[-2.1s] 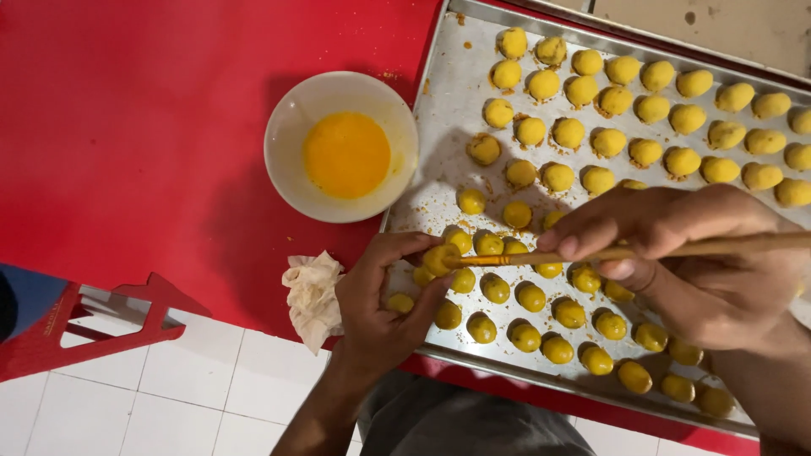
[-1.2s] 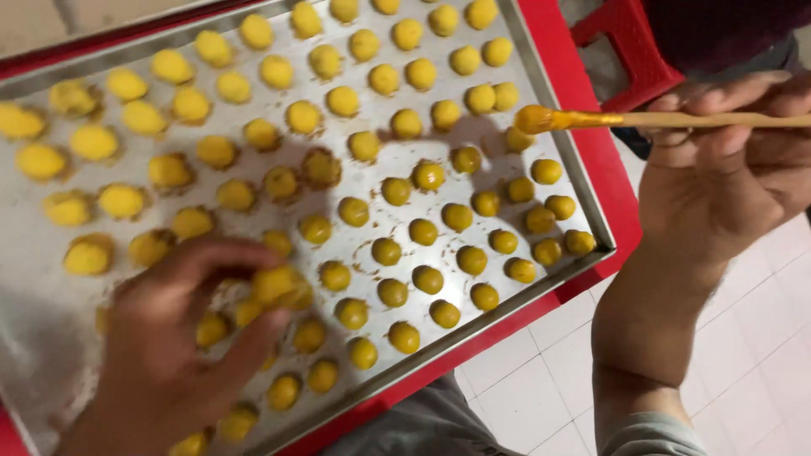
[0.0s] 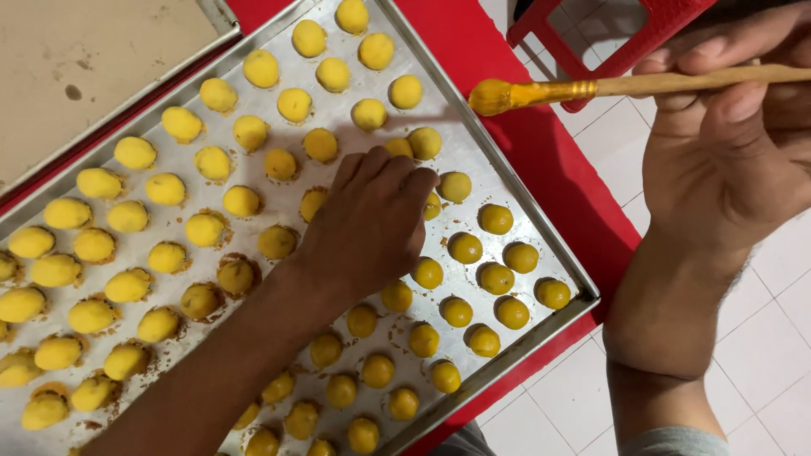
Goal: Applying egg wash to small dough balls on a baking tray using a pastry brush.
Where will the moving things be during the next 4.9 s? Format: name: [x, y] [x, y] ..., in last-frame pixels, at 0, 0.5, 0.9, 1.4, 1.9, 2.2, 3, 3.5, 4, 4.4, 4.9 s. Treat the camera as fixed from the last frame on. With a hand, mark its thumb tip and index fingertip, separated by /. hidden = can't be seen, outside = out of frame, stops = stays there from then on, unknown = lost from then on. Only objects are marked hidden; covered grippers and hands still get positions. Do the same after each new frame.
wooden-handled pastry brush: [659, 84] [662, 78] [665, 71] [663, 68] [674, 65] [677, 59] [661, 58] [647, 63] [634, 68] [626, 70] [627, 69]
left hand: [403, 216]/[424, 190] [437, 204]/[434, 176] [436, 187]/[459, 187] [430, 188]/[453, 205] [435, 163]/[453, 175] [413, 187]/[434, 174] [389, 216]/[419, 217] [401, 248]/[405, 247] [400, 243]/[380, 248] [438, 204]/[407, 205] [394, 179]/[422, 178]
right hand: [749, 90]/[751, 57] [742, 79]/[738, 52] [745, 71]/[752, 34] [746, 69]/[755, 56] [760, 70]/[773, 37] [761, 66]/[768, 34] [741, 70]/[721, 39] [698, 82]/[743, 55] [675, 84]/[716, 66] [668, 86]/[699, 72] [656, 85]/[644, 63]

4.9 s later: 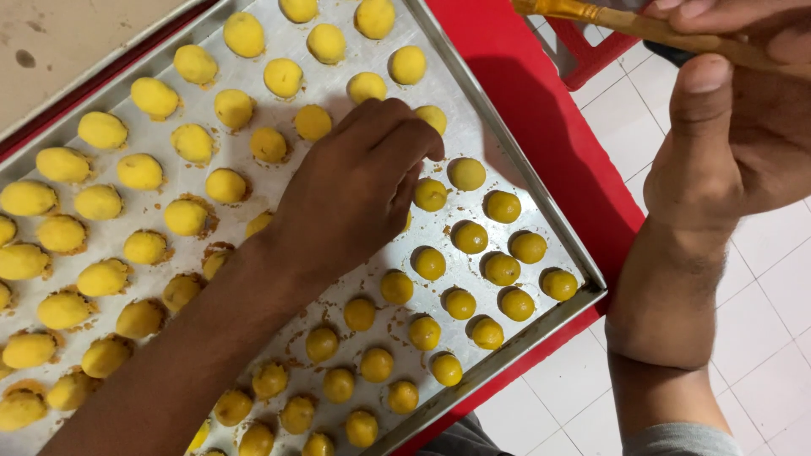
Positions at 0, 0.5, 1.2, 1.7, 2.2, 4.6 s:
wooden-handled pastry brush: [678, 35] [672, 42] [673, 39] [717, 86] [658, 195] hidden
yellow dough ball: [466, 174] [466, 174] [463, 150] [460, 120] [453, 100] outside
left hand: [397, 160]/[430, 160] [414, 153]/[431, 159] [444, 161]/[471, 147] [450, 142]/[483, 108] [446, 130]/[488, 44] outside
right hand: [716, 55]/[696, 29] [714, 63]/[752, 63] [722, 66]/[715, 37] [756, 97]/outside [621, 152]/[580, 148] unknown

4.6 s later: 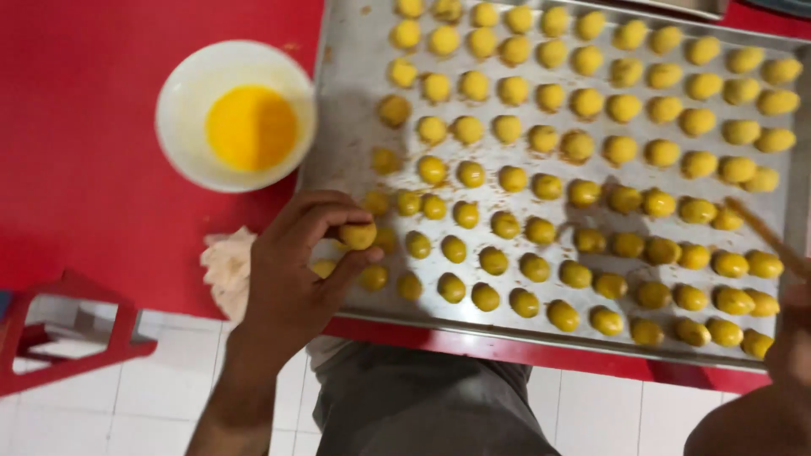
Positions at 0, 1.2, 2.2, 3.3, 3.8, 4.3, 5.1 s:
wooden-handled pastry brush: hidden [537, 234] [444, 153] [344, 104] [345, 101] [340, 59] [350, 71]
yellow dough ball: [357, 233] [273, 218] [263, 222] [260, 226] [260, 223] [259, 219] [265, 217]
left hand: [380, 250]/[369, 223] [283, 225]/[278, 200] [281, 240]/[253, 211] [268, 240]/[256, 211] [269, 237]/[256, 210] [268, 233]/[254, 208] [276, 232]/[259, 207]

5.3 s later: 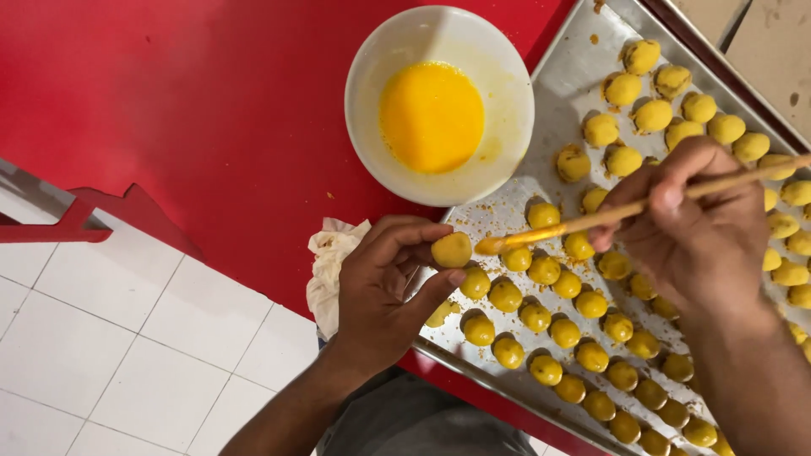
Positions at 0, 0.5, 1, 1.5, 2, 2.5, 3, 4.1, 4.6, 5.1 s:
wooden-handled pastry brush: [653, 203] [658, 211] [657, 235] [667, 229] [659, 289] [679, 251] [663, 328] [677, 344] [701, 294] [691, 383]
yellow dough ball: [451, 250] [455, 251] [452, 253] [463, 258] [467, 257] [466, 258] [463, 258] [468, 265] [482, 280] [473, 275]
left hand: [462, 274]/[447, 231] [463, 274]/[450, 230] [466, 277]/[449, 233] [470, 282]/[461, 241] [468, 277]/[462, 237] [473, 281]/[460, 240] [460, 271]/[459, 239] [471, 291]/[456, 248] [484, 310]/[465, 262] [480, 304]/[456, 261]
right hand: [656, 189]/[660, 206] [628, 211]/[635, 215] [642, 235]/[650, 238] [644, 227]/[665, 223] [619, 285]/[644, 277] [643, 245]/[669, 247] [596, 323]/[619, 315] [648, 339]/[680, 333] [703, 292]/[741, 284] [651, 398]/[682, 379]

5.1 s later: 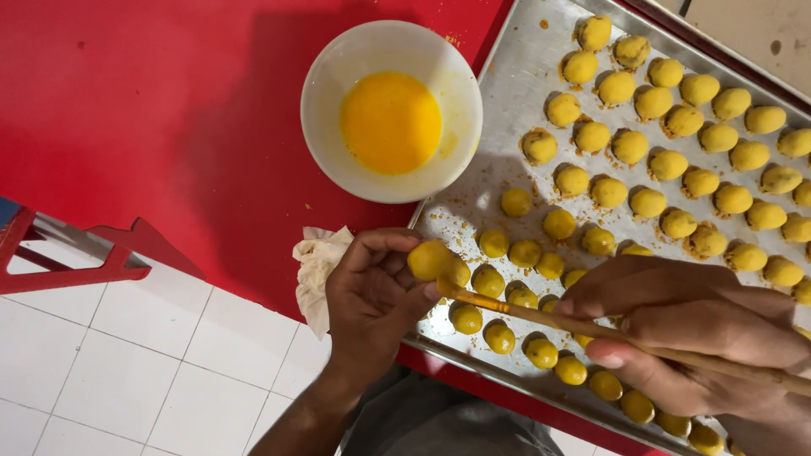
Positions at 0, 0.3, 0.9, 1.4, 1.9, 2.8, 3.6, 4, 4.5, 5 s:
wooden-handled pastry brush: [627, 337] [637, 331] [639, 231] [575, 159] [566, 95] [590, 151] [602, 203] [584, 209] [604, 206] [589, 216]
yellow dough ball: [430, 261] [436, 267] [423, 262] [401, 250] [384, 239] [396, 236] [402, 237] [415, 242] [402, 245] [417, 248]
left hand: [438, 287]/[413, 249] [440, 296]/[419, 250] [431, 290]/[410, 244] [404, 276]/[388, 235] [392, 264]/[366, 228] [409, 261]/[380, 226] [412, 261]/[389, 225] [425, 264]/[404, 226] [410, 270]/[387, 230] [428, 271]/[407, 232]
right hand: [594, 356]/[617, 333] [611, 343]/[638, 328] [629, 229]/[662, 225] [509, 163]/[500, 152] [510, 108]/[532, 100] [582, 149]/[587, 158] [568, 212]/[588, 199] [537, 225]/[563, 201] [568, 214]/[591, 200] [548, 228]/[576, 207]

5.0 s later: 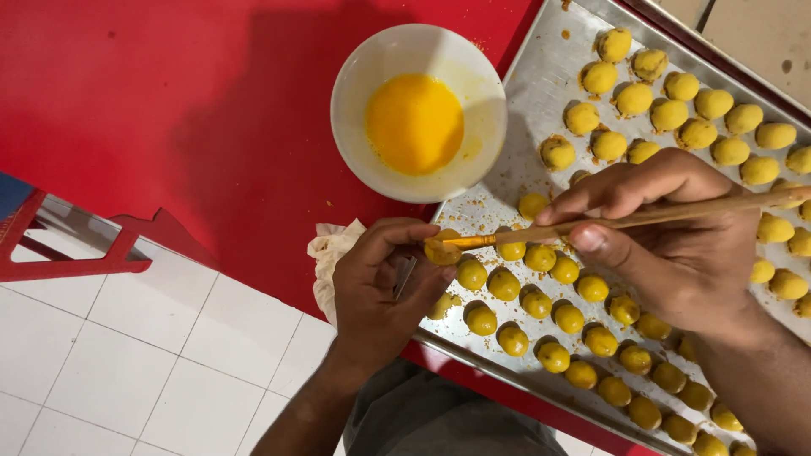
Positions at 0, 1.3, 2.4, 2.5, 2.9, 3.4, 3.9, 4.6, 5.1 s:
wooden-handled pastry brush: [621, 220] [653, 228] [666, 243] [665, 243] [682, 254] [678, 254] [686, 268] [688, 261] [691, 276]
yellow dough ball: [442, 247] [440, 238] [441, 240] [440, 239] [452, 241] [443, 241] [447, 241] [456, 264] [467, 265]
left hand: [452, 270]/[433, 231] [452, 266]/[429, 218] [437, 259]/[427, 226] [434, 258]/[425, 225] [456, 262]/[434, 236] [438, 263]/[428, 222] [445, 262]/[431, 228] [456, 286]/[452, 239] [471, 291]/[450, 236]
right hand: [579, 231]/[609, 211] [606, 234]/[643, 218] [618, 249]/[655, 234] [620, 249]/[654, 235] [630, 257]/[666, 242] [630, 259]/[669, 243] [623, 274]/[658, 259] [638, 272]/[682, 246] [613, 288]/[646, 273]

